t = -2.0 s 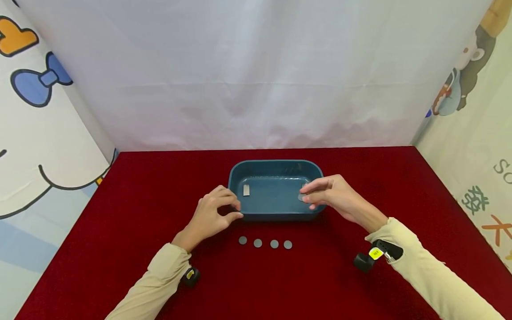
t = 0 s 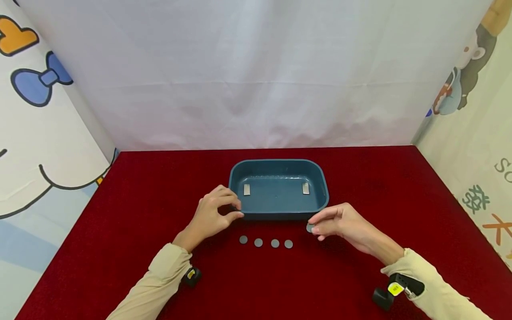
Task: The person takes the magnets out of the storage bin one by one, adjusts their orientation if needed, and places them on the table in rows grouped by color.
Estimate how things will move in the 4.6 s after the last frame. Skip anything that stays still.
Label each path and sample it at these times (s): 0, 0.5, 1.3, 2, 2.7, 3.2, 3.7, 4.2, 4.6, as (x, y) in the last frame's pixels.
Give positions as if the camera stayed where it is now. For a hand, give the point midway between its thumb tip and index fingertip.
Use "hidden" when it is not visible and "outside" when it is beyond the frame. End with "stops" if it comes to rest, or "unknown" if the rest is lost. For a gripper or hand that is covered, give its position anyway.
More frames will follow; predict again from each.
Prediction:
round gray magnet: (310, 228) (308, 234) (304, 241) stops
right hand: (305, 222) (303, 228) (299, 234) (301, 235) (301, 227) (302, 219) (302, 209) (302, 197) (299, 192)

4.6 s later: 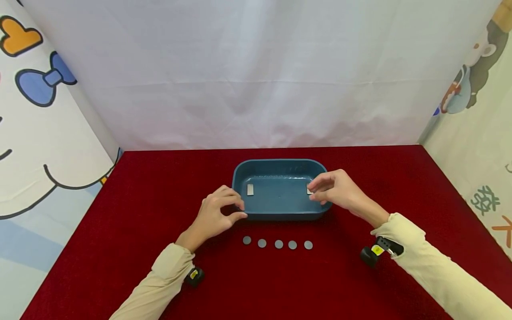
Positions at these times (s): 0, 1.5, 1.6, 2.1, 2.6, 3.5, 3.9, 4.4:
rectangular silver magnet: (310, 189) hidden hidden hidden (299, 193) (296, 190) (291, 187) (292, 186)
right hand: (303, 192) (300, 184) (302, 184) (298, 189) (298, 191) (289, 187) (290, 181) (291, 179)

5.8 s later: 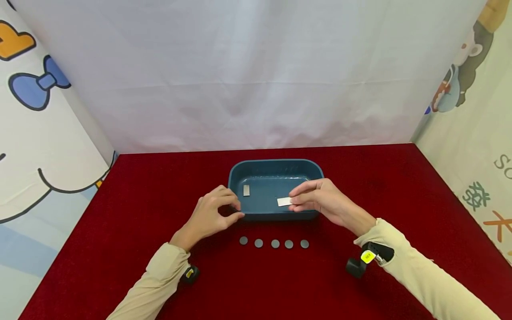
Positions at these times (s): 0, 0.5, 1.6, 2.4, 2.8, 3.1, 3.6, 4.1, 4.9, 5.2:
rectangular silver magnet: (285, 202) (279, 211) (263, 234) (248, 258) (245, 265) (244, 267) stops
right hand: (285, 194) (281, 204) (266, 226) (250, 249) (246, 256) (246, 258) (246, 261) (246, 262) (253, 243) (254, 236)

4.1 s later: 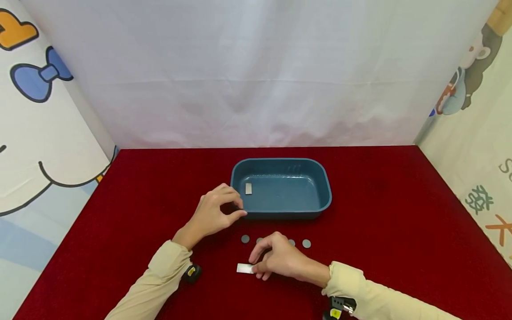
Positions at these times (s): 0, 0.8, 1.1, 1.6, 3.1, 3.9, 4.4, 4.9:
right hand: (248, 260) (255, 242) (256, 235) (258, 223) (258, 192) (252, 186) (248, 184) (244, 187)

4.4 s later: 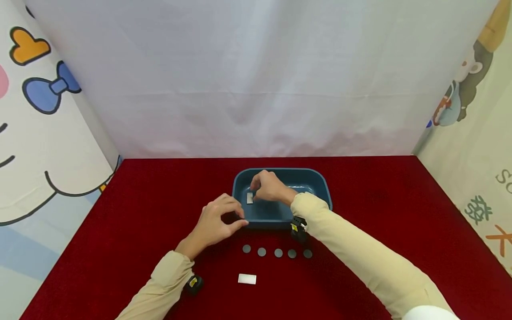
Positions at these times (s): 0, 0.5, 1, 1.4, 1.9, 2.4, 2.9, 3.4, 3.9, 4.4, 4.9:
rectangular silver magnet: (250, 198) (249, 198) (249, 199) (250, 201) (253, 201) (257, 205) (262, 202) (263, 201) (266, 203) (271, 204) (273, 205)
right hand: (249, 193) (246, 195) (246, 194) (246, 196) (249, 200) (252, 201) (259, 197) (262, 195) (265, 196) (270, 197) (271, 199)

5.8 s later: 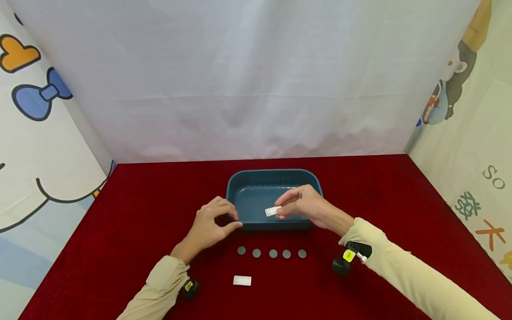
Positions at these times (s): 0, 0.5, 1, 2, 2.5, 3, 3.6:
rectangular silver magnet: (272, 212) (275, 221) (280, 233) (285, 255) (284, 264) (280, 272) hidden
right hand: (272, 204) (275, 215) (279, 227) (285, 246) (283, 255) (279, 263) unknown

